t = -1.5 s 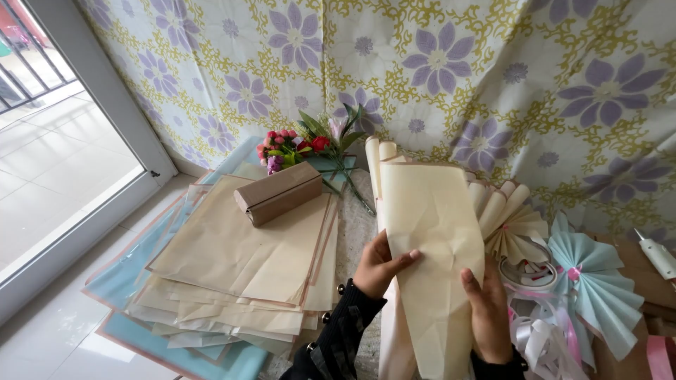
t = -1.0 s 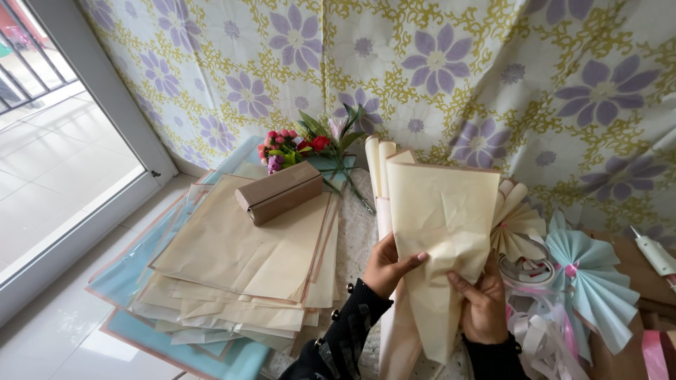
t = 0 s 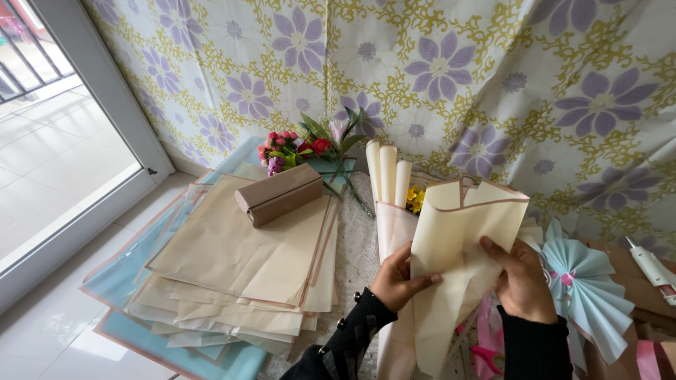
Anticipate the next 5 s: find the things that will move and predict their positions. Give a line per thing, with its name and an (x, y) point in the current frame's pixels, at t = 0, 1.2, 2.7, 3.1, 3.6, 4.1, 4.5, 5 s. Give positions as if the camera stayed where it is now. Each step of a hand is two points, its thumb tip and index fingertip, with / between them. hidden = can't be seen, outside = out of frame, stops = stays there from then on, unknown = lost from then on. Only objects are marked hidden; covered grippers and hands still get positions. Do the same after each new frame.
folded cream wrapping paper: (456, 264) (453, 253) (439, 244) (457, 256) (429, 245) (450, 222) (424, 218) (432, 239)
left hand: (439, 279)/(436, 245) (423, 253)/(424, 267) (414, 246)/(413, 259) (424, 262)/(403, 280) (403, 247)/(406, 258) (427, 275)/(431, 231) (414, 241)/(408, 226) (426, 246)/(419, 242)
right hand: (486, 241)/(479, 223) (474, 212)/(474, 208) (456, 230)/(450, 218) (473, 235)/(474, 218) (440, 262)/(432, 240) (450, 239)/(461, 237) (421, 247)/(416, 235) (443, 243)/(480, 217)

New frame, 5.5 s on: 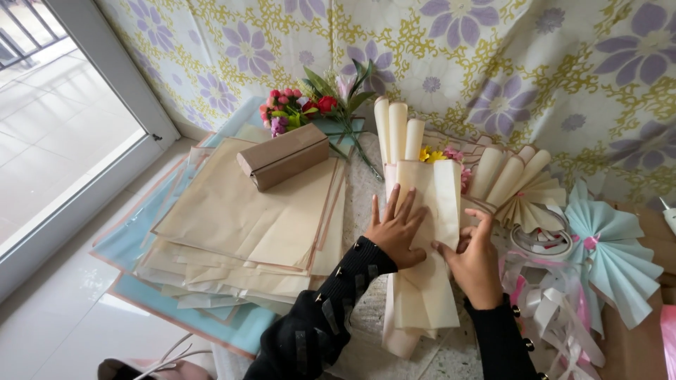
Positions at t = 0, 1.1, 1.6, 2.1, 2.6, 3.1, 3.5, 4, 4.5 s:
folded cream wrapping paper: (431, 241) (432, 234) (435, 235) (436, 235) (429, 211) (436, 212) (433, 231) stops
left hand: (419, 254)/(425, 210) (441, 252)/(432, 196) (444, 255)/(434, 195) (442, 253)/(431, 198) (437, 239)/(434, 200) (436, 231)/(432, 194) (441, 251)/(429, 191) (437, 250)/(427, 195) (435, 250)/(427, 195)
right hand: (435, 246)/(469, 214) (443, 242)/(455, 213) (453, 223)/(456, 199) (456, 202)/(460, 189) (388, 261)/(382, 233) (389, 266)/(391, 267) (451, 215)/(455, 215) (438, 221)/(439, 213) (437, 232)/(439, 210)

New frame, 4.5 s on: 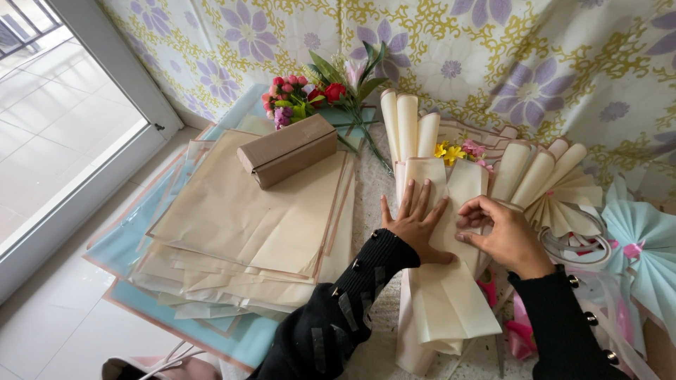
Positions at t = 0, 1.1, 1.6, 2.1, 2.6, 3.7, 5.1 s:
folded cream wrapping paper: (448, 241) (447, 236) (453, 238) (453, 244) (449, 238) (448, 183) (455, 173)
left hand: (455, 259)/(446, 197) (458, 261)/(447, 192) (451, 258)/(442, 187) (456, 244)/(453, 192) (443, 207)/(400, 154) (439, 196)/(432, 176) (421, 211)/(431, 161)
right hand: (456, 238)/(459, 214) (458, 245)/(459, 210) (462, 244)/(459, 213) (481, 229)/(476, 207) (489, 219)/(497, 218) (462, 226)/(448, 205) (451, 222)/(461, 217)

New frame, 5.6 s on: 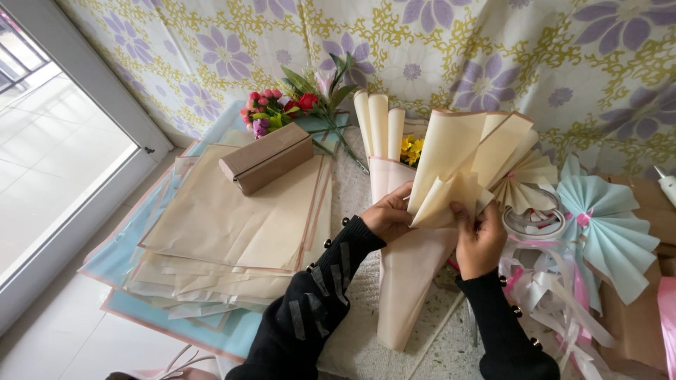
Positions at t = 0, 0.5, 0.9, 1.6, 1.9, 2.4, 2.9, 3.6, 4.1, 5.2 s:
folded cream wrapping paper: (459, 172) (447, 172) (443, 166) (461, 166) (454, 162) (447, 172) (434, 175) (448, 172) (501, 175) (469, 140)
bouquet in pale pink paper cone: (414, 243) (414, 243) (414, 243) (414, 243) (414, 243) (414, 243) (414, 243) (414, 243) (414, 243) (436, 230)
left hand: (419, 222)/(431, 179) (427, 211)/(419, 167) (429, 219)/(427, 176) (431, 214)/(433, 198) (408, 196)/(422, 184) (410, 222)/(418, 183) (433, 229)/(437, 209) (436, 235)/(442, 203) (442, 222)/(468, 185) (421, 197)/(394, 171)
right hand: (458, 203)/(471, 211) (440, 208)/(467, 204) (439, 214)/(467, 222) (460, 198)/(453, 199) (465, 205)/(457, 207) (468, 202)/(460, 201) (466, 199)/(463, 212) (467, 198)/(487, 196) (451, 232)/(465, 190) (460, 163)/(463, 150)

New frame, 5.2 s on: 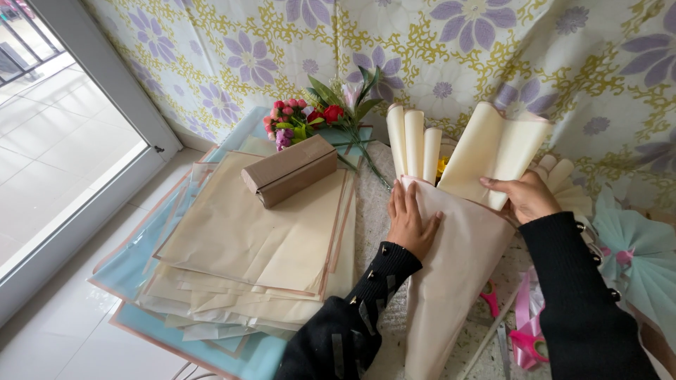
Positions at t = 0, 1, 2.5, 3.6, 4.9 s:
folded cream wrapping paper: (491, 158) (460, 168) (450, 176) (443, 186) (447, 180)
bouquet in pale pink paper cone: (456, 248) (457, 242) (456, 240) (449, 237) (444, 223)
left hand: (439, 213)/(413, 184) (442, 210)/(417, 177) (421, 182)/(420, 166) (410, 170)/(404, 169) (480, 279)/(459, 215)
right hand: (480, 180)/(484, 167) (473, 196)/(472, 203) (457, 193)/(460, 181) (454, 192)/(458, 170) (467, 191)/(471, 164)

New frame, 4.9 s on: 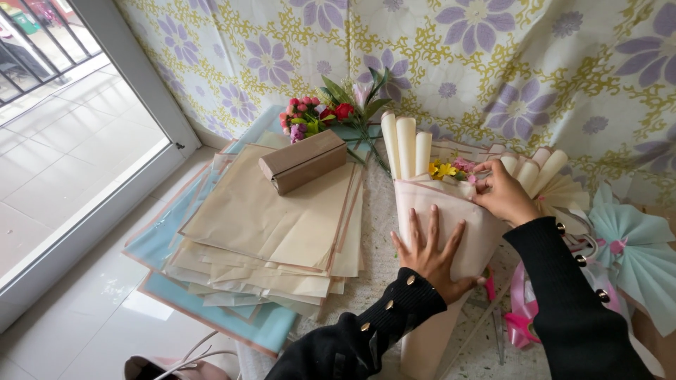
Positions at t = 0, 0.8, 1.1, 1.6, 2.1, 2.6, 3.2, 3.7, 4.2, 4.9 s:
flat beige wrapping sheet with rose-gold border: (272, 208) (272, 208) (272, 208) (272, 208) (272, 208) (272, 208) (272, 208) (270, 211) (311, 177) (289, 183)
left hand: (482, 286)/(463, 222) (479, 275)/(472, 224) (479, 274)/(470, 225) (482, 267)/(461, 211) (434, 215)/(401, 206) (418, 203)/(404, 202) (358, 206)/(326, 186) (384, 270)/(362, 245) (261, 231)/(242, 222) (245, 156)/(260, 165)
right hand: (473, 198)/(477, 172) (454, 184)/(459, 173) (480, 167)/(489, 164) (495, 179)/(501, 175) (504, 205)/(512, 210) (498, 221)/(517, 225) (333, 279)/(321, 242) (338, 229)/(339, 234) (370, 179)/(367, 181) (334, 225)/(329, 194)

